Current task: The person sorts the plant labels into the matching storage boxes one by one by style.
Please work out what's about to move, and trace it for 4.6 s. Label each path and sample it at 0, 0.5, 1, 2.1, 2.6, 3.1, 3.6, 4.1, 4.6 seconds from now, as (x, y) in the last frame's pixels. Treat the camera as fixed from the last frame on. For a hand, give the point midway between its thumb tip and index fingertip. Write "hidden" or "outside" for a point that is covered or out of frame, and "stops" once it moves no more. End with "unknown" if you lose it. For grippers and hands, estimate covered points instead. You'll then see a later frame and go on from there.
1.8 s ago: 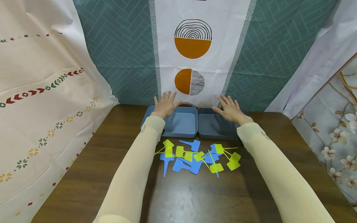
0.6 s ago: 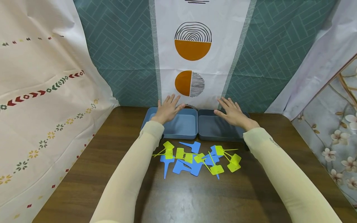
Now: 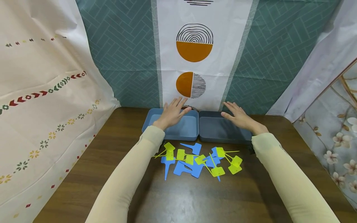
right hand: (222, 108) (227, 113) (233, 116) (246, 120) (249, 121) (253, 122) (254, 125) (253, 129) (253, 129)

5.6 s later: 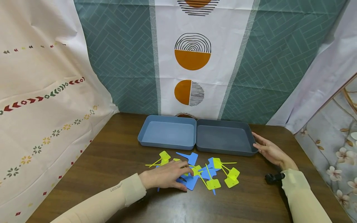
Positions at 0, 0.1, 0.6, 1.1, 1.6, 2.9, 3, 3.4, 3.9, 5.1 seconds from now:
blue T-shaped plant label: (191, 183) (191, 183) (191, 181) (192, 181) (191, 176) (189, 148) (188, 146) (180, 135) (176, 129) (168, 128)
left hand: (189, 184) (189, 184) (189, 182) (192, 185) (193, 178) (188, 144) (187, 142) (179, 130) (175, 124) (168, 121)

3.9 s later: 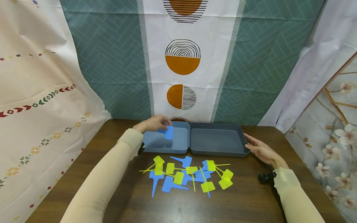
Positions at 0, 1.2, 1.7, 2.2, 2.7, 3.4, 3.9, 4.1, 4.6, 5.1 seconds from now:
blue T-shaped plant label: (168, 133) (161, 132) (161, 135) stops
left hand: (168, 128) (161, 125) (161, 121) (166, 126) (170, 137) (174, 157) (173, 162) (173, 163) (172, 167) (172, 170)

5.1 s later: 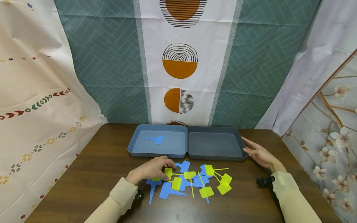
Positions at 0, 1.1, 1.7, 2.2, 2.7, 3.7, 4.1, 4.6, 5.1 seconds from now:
yellow-green thin-stemmed plant label: (168, 173) (168, 172) (169, 167) (170, 158) (174, 155) (192, 134) (194, 131) (198, 131) (202, 134)
left hand: (170, 175) (171, 170) (171, 165) (171, 157) (174, 153) (192, 131) (195, 129) (199, 128) (203, 131)

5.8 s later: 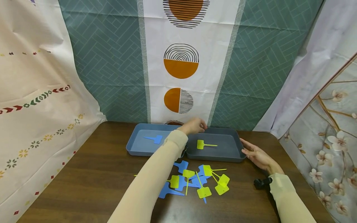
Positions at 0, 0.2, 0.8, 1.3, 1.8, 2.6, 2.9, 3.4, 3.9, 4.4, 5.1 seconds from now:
left hand: (204, 131) (204, 131) (199, 130) (194, 129) (185, 135) (179, 143) (176, 151) (177, 168) (178, 181) (178, 184) (176, 177)

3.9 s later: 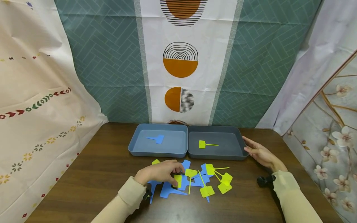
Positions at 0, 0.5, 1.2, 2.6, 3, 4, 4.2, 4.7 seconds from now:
yellow-green thin-stemmed plant label: (177, 181) (178, 181) (176, 178) (179, 167) (180, 164) (196, 138) (199, 135) (207, 130)
left hand: (180, 181) (180, 184) (178, 177) (181, 164) (181, 161) (197, 134) (200, 130) (208, 126)

